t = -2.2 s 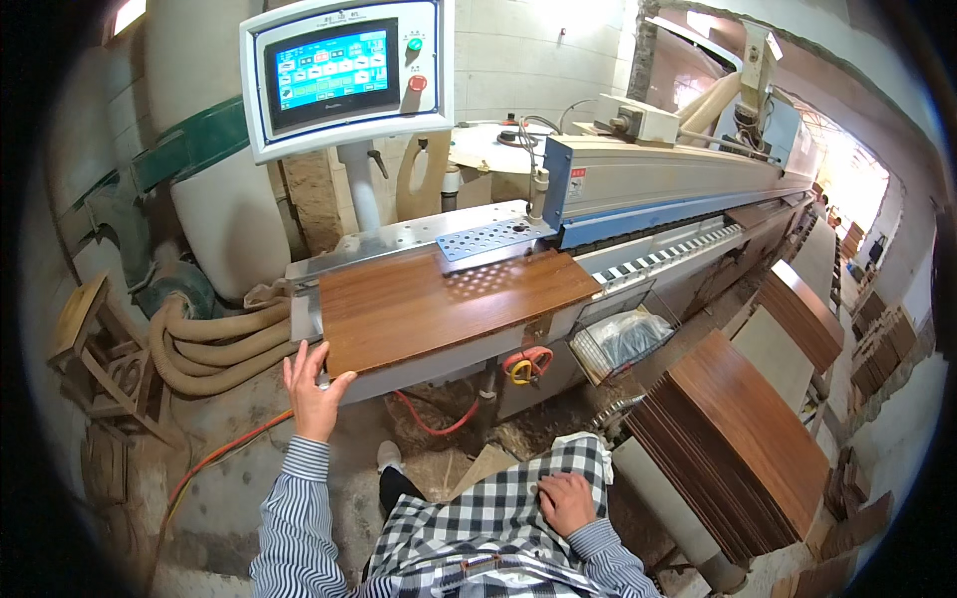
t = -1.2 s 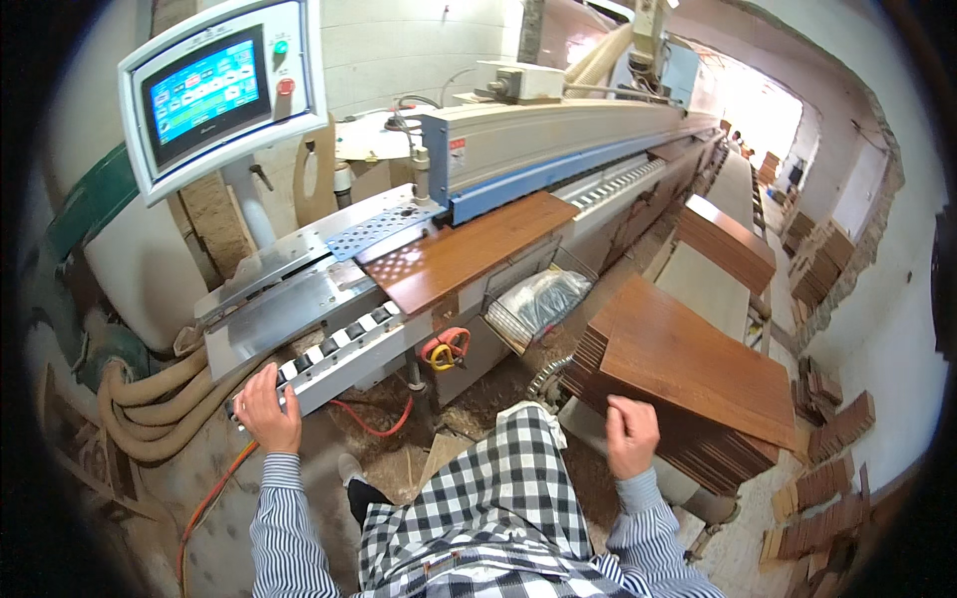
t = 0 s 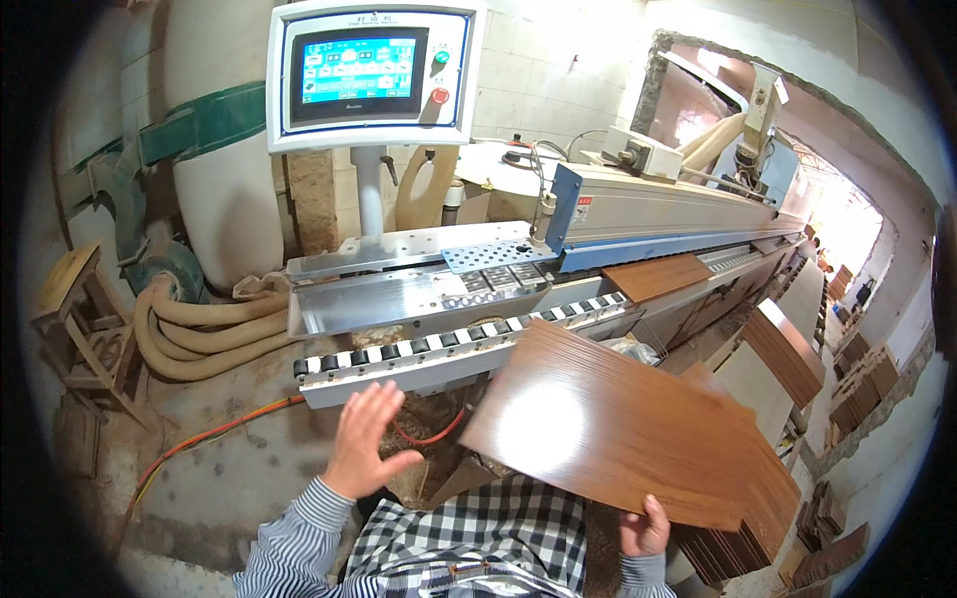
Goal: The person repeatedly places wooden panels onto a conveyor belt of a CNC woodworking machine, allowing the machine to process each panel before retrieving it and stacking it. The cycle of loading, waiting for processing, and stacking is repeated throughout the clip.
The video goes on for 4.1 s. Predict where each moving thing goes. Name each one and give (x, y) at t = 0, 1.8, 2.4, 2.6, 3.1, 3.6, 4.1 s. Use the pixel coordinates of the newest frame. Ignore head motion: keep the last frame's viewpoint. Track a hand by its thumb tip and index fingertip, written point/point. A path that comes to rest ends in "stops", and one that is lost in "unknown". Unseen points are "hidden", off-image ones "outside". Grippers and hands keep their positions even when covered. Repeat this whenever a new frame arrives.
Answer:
brown wooden panel: (621, 428) (421, 318) (437, 317) (460, 314) (513, 306) stops
brown wooden panel: (766, 486) (766, 486) (766, 486) (766, 486) (735, 450) (728, 453) (708, 458)
left hand: (422, 458)/(398, 394) (292, 387)/(278, 363) (311, 384)/(291, 354) (342, 379)/(323, 348) (369, 372)/(360, 344) stops
right hand: (651, 496)/(648, 487) (536, 504)/(534, 496) (535, 504)/(534, 495) (545, 497)/(544, 488) (656, 408)/(657, 389) (659, 479)/(659, 475) (697, 495)/(686, 500)

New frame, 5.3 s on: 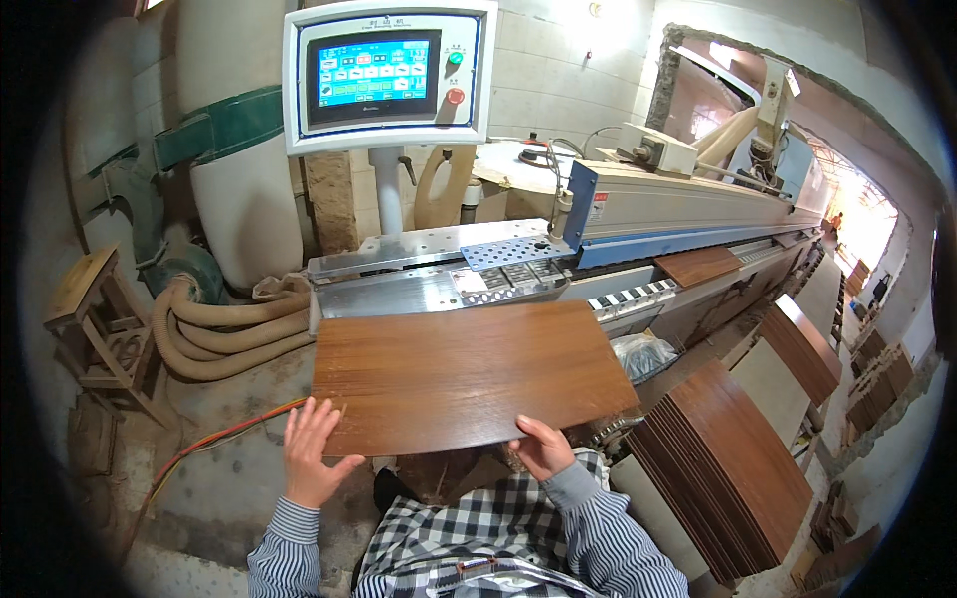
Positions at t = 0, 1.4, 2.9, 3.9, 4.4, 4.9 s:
brown wooden panel: (471, 377) (449, 307) (702, 257) stops
brown wooden panel: (743, 451) (743, 451) (749, 452) (727, 457) (711, 462) (527, 401)
left hand: (366, 457)/(336, 413) (310, 386)/(296, 361) (384, 370)/(375, 343) unknown
right hand: (525, 417)/(518, 411) (547, 503)/(549, 493) (664, 411)/(664, 390) (712, 494)/(700, 496) (721, 521)/(721, 517) (574, 459)/(570, 447)

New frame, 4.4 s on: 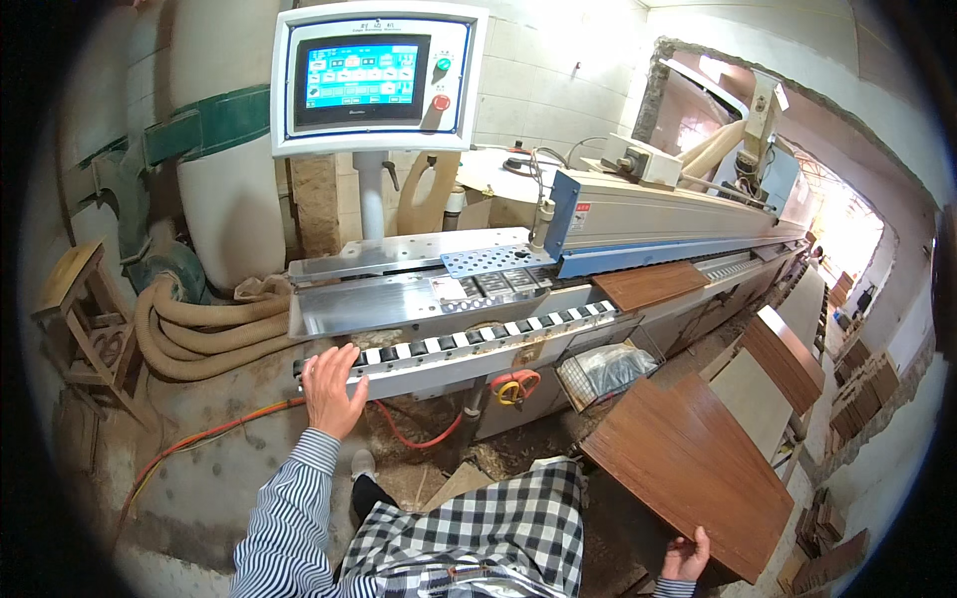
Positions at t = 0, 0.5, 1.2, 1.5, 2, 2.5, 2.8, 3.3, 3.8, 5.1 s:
brown wooden panel: (691, 471) (501, 410) (404, 318) (413, 317) (430, 318) (440, 317) (466, 314) (669, 280) stops
brown wooden panel: hidden (722, 459) (722, 459) (722, 459) (722, 459) (722, 459) (722, 459) (726, 460) (721, 460) (678, 468)
left hand: (364, 382)/(353, 351) (392, 481)/(368, 431) (316, 388)/(291, 355) (317, 384)/(291, 353) (294, 389)/(279, 362) (294, 387)/(276, 358) (332, 381)/(312, 347) (363, 371)/(354, 348) (362, 372)/(354, 349) (366, 389)/(358, 355)
right hand: (702, 529)/(702, 524) (551, 467)/(547, 456) (511, 454)/(498, 444) (527, 510)/(528, 496) (528, 508)/(526, 497) (526, 508)/(525, 497) (529, 507)/(527, 496) (640, 429)/(642, 406) (636, 466)/(638, 448) (688, 525)/(687, 523)

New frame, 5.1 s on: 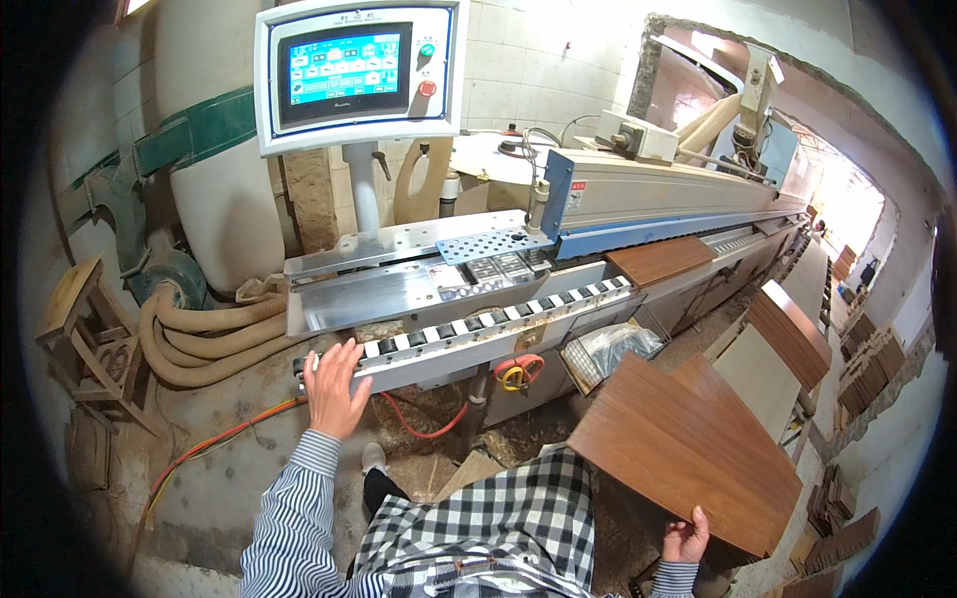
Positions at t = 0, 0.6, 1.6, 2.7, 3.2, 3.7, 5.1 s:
brown wooden panel: (688, 448) (448, 376) (395, 313) (439, 307) (731, 234) stops
brown wooden panel: hidden (729, 442) (729, 442) (729, 442) (732, 444) (727, 439) (621, 423)
left hand: (368, 383)/(358, 349) (358, 458)/(330, 421) (309, 382)/(289, 356) (337, 376)/(315, 347) (366, 366)/(355, 341) (365, 367)/(355, 342) (394, 429)/(377, 381)
right hand: (700, 508)/(699, 505) (496, 418)/(490, 415) (536, 495)/(536, 485) (540, 491)/(538, 482) (641, 408)/(644, 380) (643, 462)/(644, 441) (648, 489)/(648, 476)

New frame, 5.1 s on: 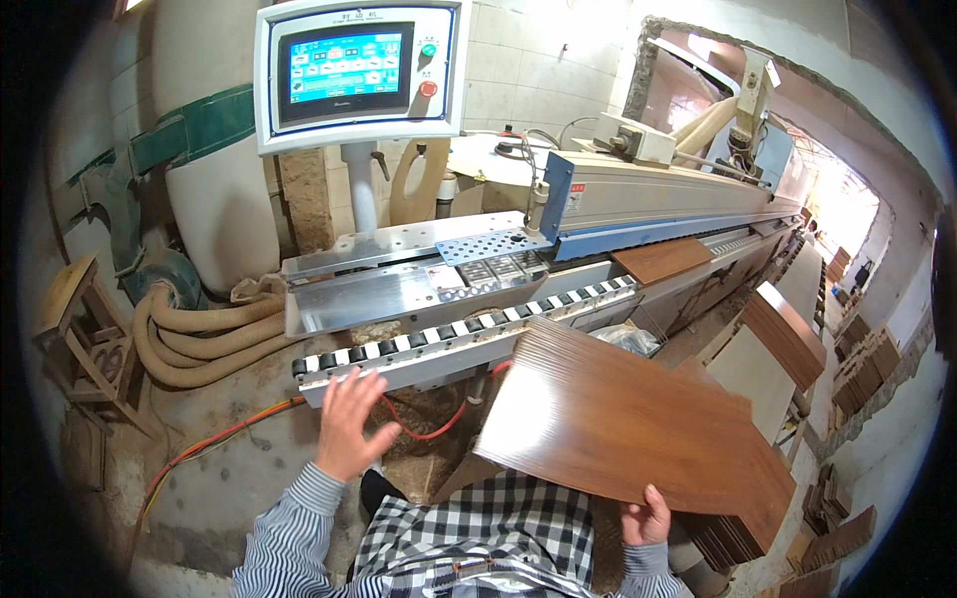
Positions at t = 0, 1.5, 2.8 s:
brown wooden panel: (621, 423) (415, 314) (482, 301)
brown wooden panel: (763, 478) (763, 478) (728, 447)
left hand: (396, 430)/(379, 382) (292, 386)/(274, 359) (421, 404)/(421, 373)
right hand: (648, 489)/(648, 476) (542, 489)/(544, 478) (631, 415)/(634, 393)

